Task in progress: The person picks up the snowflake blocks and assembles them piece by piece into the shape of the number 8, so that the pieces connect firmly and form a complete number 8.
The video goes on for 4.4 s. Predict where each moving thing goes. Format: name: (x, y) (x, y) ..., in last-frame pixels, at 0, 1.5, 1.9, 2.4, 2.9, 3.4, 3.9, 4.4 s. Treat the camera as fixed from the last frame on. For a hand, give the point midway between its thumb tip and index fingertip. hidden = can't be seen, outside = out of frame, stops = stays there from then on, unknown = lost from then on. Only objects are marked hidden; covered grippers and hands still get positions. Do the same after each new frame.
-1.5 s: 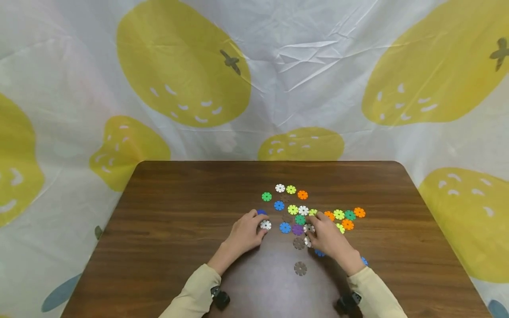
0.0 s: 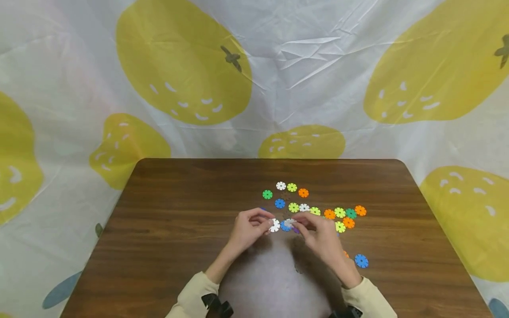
white snowflake block: (274, 225) (265, 222) (264, 222) (264, 224) (262, 223) (263, 224) (267, 231) (265, 221)
white snowflake block: (290, 223) (273, 223) (274, 223) (273, 225) (271, 225) (271, 228) (275, 236) (272, 227)
brown snowflake block: hidden (299, 241) (299, 241) (296, 239) (285, 233) (285, 231) (282, 238) (277, 233)
right hand: (293, 219) (299, 229) (299, 237) (297, 234) (287, 226) (286, 227) (284, 231) (282, 227)

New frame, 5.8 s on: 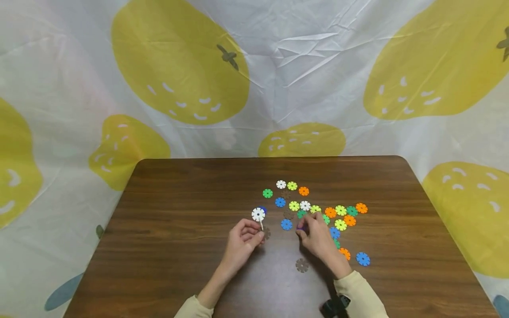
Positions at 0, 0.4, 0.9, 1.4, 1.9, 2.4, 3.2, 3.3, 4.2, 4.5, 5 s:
white snowflake block: (258, 215) (258, 213) (258, 213) (255, 209) (256, 209) (258, 213) (260, 214) (260, 213) (255, 208) (252, 204) (250, 205)
white snowflake block: (262, 225) (262, 225) (263, 223) (260, 219) (261, 219) (263, 223) (263, 225) (263, 225) (258, 218) (255, 215) (253, 215)
brown snowflake block: (266, 233) (266, 233) (266, 232) (263, 228) (263, 229) (266, 232) (267, 233) (267, 232) (262, 225) (259, 222) (258, 222)
purple snowflake block: (301, 227) (302, 227) (292, 227) (274, 228) (274, 229) (273, 233) (275, 239) (273, 238) (268, 231) (265, 227) (264, 229)
blue snowflake block: (286, 224) (286, 224) (286, 224) (286, 224) (286, 224) (286, 224) (286, 224) (285, 224) (280, 234) (277, 234) (275, 235)
left hand: (264, 228) (264, 227) (265, 225) (262, 221) (264, 221) (267, 226) (266, 227) (265, 227) (261, 220) (258, 217) (257, 217)
right hand: (299, 224) (301, 225) (295, 223) (280, 226) (279, 226) (279, 231) (288, 223) (287, 224) (284, 230) (282, 228) (279, 230)

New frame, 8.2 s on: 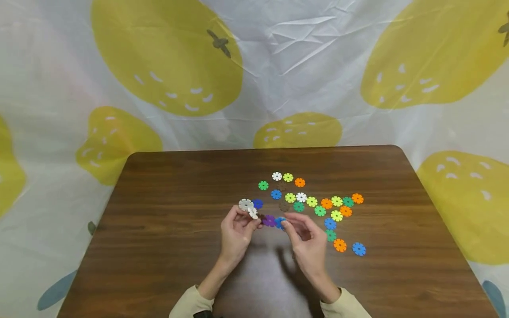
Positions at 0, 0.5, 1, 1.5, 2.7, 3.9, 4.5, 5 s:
white snowflake block: (246, 205) (245, 202) (246, 206) (249, 197) (267, 198) (266, 199) (268, 193) (269, 189)
white snowflake block: (253, 212) (252, 210) (253, 214) (253, 208) (263, 208) (261, 208) (263, 202) (264, 199)
brown snowflake block: (261, 219) (260, 216) (261, 220) (258, 216) (258, 217) (257, 215) (259, 211) (260, 207)
purple snowflake block: (269, 221) (269, 219) (269, 222) (265, 221) (261, 226) (257, 224) (261, 221) (262, 217)
blue snowflake block: (280, 223) (280, 220) (280, 224) (273, 225) (265, 235) (260, 234) (264, 229) (266, 226)
brown snowflake block: hidden hidden hidden hidden hidden (299, 257) (282, 236) (276, 231)
left hand: (260, 216) (260, 215) (261, 221) (257, 214) (265, 229) (262, 228) (264, 223) (266, 220)
right hand: (285, 216) (284, 217) (282, 220) (277, 223) (272, 228) (299, 252) (285, 231) (281, 229)

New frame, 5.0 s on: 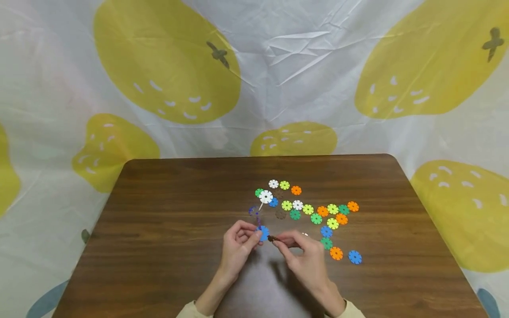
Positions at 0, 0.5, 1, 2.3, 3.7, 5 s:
white snowflake block: (266, 196) (269, 196) (269, 200) (271, 207) (270, 198) (283, 201)
white snowflake block: (261, 206) (264, 206) (264, 210) (264, 215) (264, 206) (274, 208)
brown snowflake block: (273, 238) (274, 240) (272, 243) (270, 249) (269, 241) (269, 242)
blue snowflake block: (317, 246) (317, 246) (317, 246) (315, 248) (294, 247) (275, 250)
right hand: (278, 236) (277, 238) (276, 239) (318, 242) (297, 242) (278, 244)

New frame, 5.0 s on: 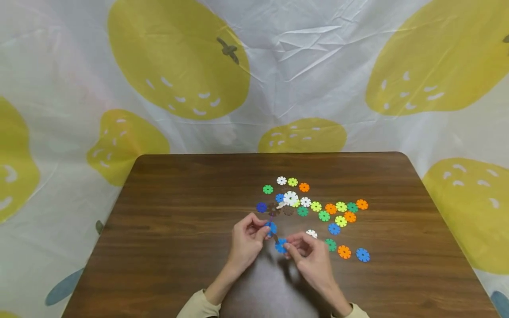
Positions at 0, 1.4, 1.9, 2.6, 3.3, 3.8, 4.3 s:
white snowflake block: (290, 198) (291, 189) (288, 188) (285, 186) (282, 183) (284, 184) (289, 184)
white snowflake block: (282, 204) (281, 194) (277, 192) (275, 189) (272, 188) (274, 190) (278, 186)
brown snowflake block: (274, 209) (272, 198) (269, 194) (267, 192) (264, 191) (266, 194) (268, 188)
purple snowflake block: (270, 219) (267, 205) (265, 202) (263, 201) (260, 200) (263, 204) (264, 196)
blue snowflake block: (270, 228) (264, 213) (262, 211) (260, 210) (259, 209) (261, 212) (261, 205)
brown snowflake block: (276, 238) (267, 224) (264, 222) (263, 220) (262, 219) (265, 223) (262, 216)
blue snowflake block: (282, 246) (272, 233) (269, 231) (267, 229) (267, 228) (270, 231) (265, 225)
green snowflake block: (331, 245) hidden (331, 244) (317, 236) (279, 231) (278, 233) (275, 231)
right hand: (285, 240) (312, 233) (331, 239) (318, 233) (285, 231) stops

